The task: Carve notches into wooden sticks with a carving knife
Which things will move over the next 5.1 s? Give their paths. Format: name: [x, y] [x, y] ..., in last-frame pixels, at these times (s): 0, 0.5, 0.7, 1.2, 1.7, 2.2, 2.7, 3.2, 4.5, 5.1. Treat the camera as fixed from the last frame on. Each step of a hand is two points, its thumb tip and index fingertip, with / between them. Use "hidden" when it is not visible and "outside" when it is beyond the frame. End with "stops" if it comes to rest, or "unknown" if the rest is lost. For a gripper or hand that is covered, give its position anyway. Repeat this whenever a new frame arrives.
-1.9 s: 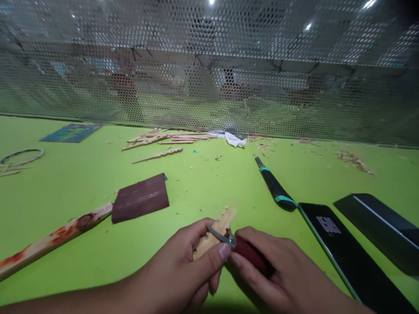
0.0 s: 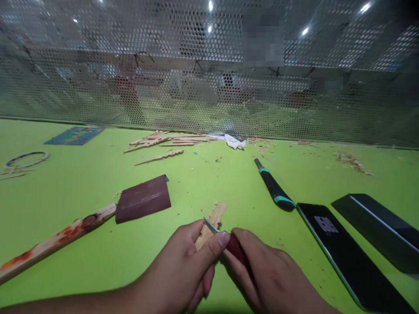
red-handled carving knife: [232, 244] [239, 243] [239, 251] [239, 252] [235, 251] [239, 242] [239, 252] [235, 252] [243, 238] [243, 241]
left hand: [233, 231]/[220, 256] [238, 241]/[225, 253] [244, 247]/[227, 255] [241, 249]/[225, 257] [240, 245]/[225, 252] [241, 245]/[228, 251] [242, 254]/[227, 255] [242, 245]/[225, 257] [233, 239]/[227, 253] [235, 242]/[223, 256]
right hand: [226, 251]/[230, 255] [232, 251]/[238, 260] [230, 259]/[238, 267] [230, 261]/[235, 267] [228, 257]/[235, 264] [232, 247]/[237, 255] [231, 262]/[238, 269] [230, 258]/[237, 265] [240, 243]/[239, 246] [244, 238]/[235, 250]

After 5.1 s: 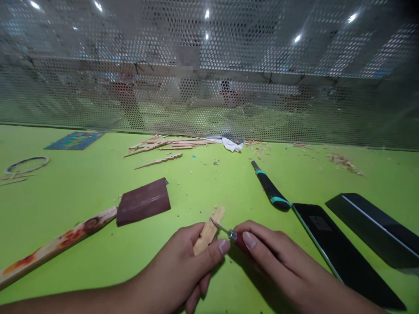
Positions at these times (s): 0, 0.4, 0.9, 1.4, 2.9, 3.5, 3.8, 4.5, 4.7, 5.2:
red-handled carving knife: [240, 241] [240, 247] [240, 247] [243, 249] [246, 249] [247, 250] [247, 249] [243, 249] [242, 249] [247, 228]
left hand: [233, 241]/[222, 256] [229, 238]/[217, 253] [227, 236]/[218, 252] [225, 232]/[216, 249] [237, 246]/[225, 258] [228, 234]/[221, 253] [228, 233]/[220, 255] [227, 231]/[216, 257] [228, 231]/[215, 256] [232, 236]/[219, 250]
right hand: [241, 237]/[233, 250] [239, 239]/[235, 261] [240, 237]/[246, 273] [233, 248]/[244, 279] [230, 247]/[237, 272] [233, 250]/[241, 279] [233, 251]/[244, 279] [234, 245]/[248, 279] [232, 247]/[249, 278] [240, 227]/[244, 255]

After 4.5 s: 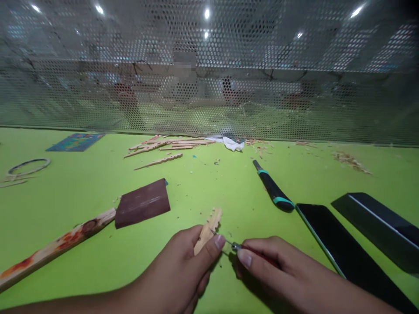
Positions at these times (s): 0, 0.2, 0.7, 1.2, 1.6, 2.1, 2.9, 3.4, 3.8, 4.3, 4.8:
notched pale wooden stick: [202, 242] [202, 241] [200, 241] [195, 257] [188, 265] [188, 266] [180, 268] [165, 284] [164, 280] [169, 272] [198, 261]
red-handled carving knife: [244, 252] [244, 251] [249, 230] [242, 222] [250, 223] [239, 217] [246, 209] [243, 231] [240, 241] [240, 239] [244, 233]
left hand: [227, 234]/[216, 260] [228, 234]/[215, 260] [232, 238]/[219, 253] [207, 217]/[218, 257] [204, 222]/[222, 253] [205, 223]/[221, 252] [207, 227]/[207, 249] [206, 229]/[205, 245] [207, 232]/[201, 247] [194, 221]/[201, 253] [212, 275]/[202, 264]
right hand: [235, 248]/[250, 283] [233, 251]/[251, 283] [241, 229]/[245, 258] [237, 225]/[237, 236] [245, 211]/[232, 229] [257, 198]/[248, 199] [245, 216]/[251, 212] [239, 242]/[244, 237] [240, 252]/[243, 246] [240, 251]/[237, 243] [242, 236]/[240, 229]

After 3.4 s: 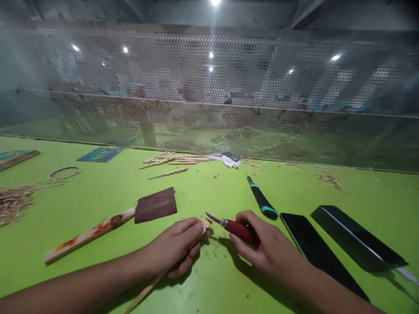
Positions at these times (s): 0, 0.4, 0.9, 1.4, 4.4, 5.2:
notched pale wooden stick: [175, 260] [175, 257] [178, 253] [200, 249] [191, 249] [197, 235]
red-handled carving knife: [234, 228] [232, 235] [232, 233] [235, 228] [238, 238] [234, 244]
left hand: [207, 222]/[206, 237] [207, 224]/[202, 237] [198, 217]/[202, 242] [210, 257]/[203, 253] [215, 235]/[207, 228] [224, 231]/[217, 237]
right hand: [232, 236]/[235, 233] [232, 244]/[234, 240] [232, 242]/[230, 238] [233, 229]/[233, 227] [234, 248]/[228, 235] [229, 249]/[215, 239]

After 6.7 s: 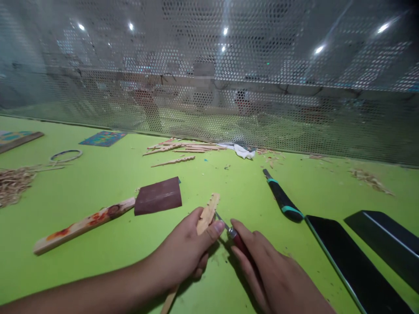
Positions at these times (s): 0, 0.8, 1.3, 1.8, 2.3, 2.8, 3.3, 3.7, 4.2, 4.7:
notched pale wooden stick: [201, 229] [203, 235] [203, 232] [205, 240] [208, 250] [207, 245] [207, 243] [206, 240] [205, 237] [206, 241]
red-handled carving knife: [239, 242] [247, 247] [248, 243] [250, 246] [249, 254] [249, 257] [246, 255] [244, 252] [249, 243] [248, 250]
left hand: [228, 218]/[219, 225] [239, 237]/[222, 245] [228, 223]/[226, 227] [236, 243]/[229, 241] [252, 263]/[237, 270] [247, 260]/[225, 265] [244, 251]/[222, 260] [243, 244]/[225, 258] [240, 235]/[225, 253] [247, 249]/[235, 252]
right hand: [237, 253]/[229, 224] [242, 252]/[236, 254] [242, 247]/[243, 254] [244, 251]/[244, 256] [238, 262]/[252, 272] [241, 262]/[255, 276] [239, 261]/[249, 273] [237, 259]/[242, 268] [240, 251]/[244, 257] [238, 256]/[246, 266]

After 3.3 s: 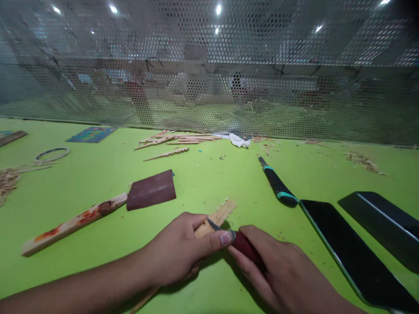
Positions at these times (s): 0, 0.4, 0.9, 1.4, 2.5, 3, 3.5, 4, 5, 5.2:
red-handled carving knife: [240, 242] [238, 240] [242, 232] [242, 238] [236, 234] [253, 219] [243, 229] [244, 229] [243, 240] [242, 240]
left hand: [237, 240]/[215, 249] [236, 233]/[219, 248] [233, 224]/[218, 242] [239, 238]/[229, 241] [231, 223]/[218, 241] [230, 222]/[218, 237] [230, 223]/[216, 237] [232, 229]/[218, 238] [230, 232]/[219, 234] [228, 229]/[220, 233]
right hand: [233, 249]/[243, 260] [231, 248]/[236, 255] [233, 240]/[238, 245] [232, 244]/[240, 253] [226, 241]/[232, 245] [243, 229]/[244, 217] [242, 234]/[229, 230] [244, 236]/[232, 234] [242, 248]/[232, 250] [241, 248]/[226, 243]

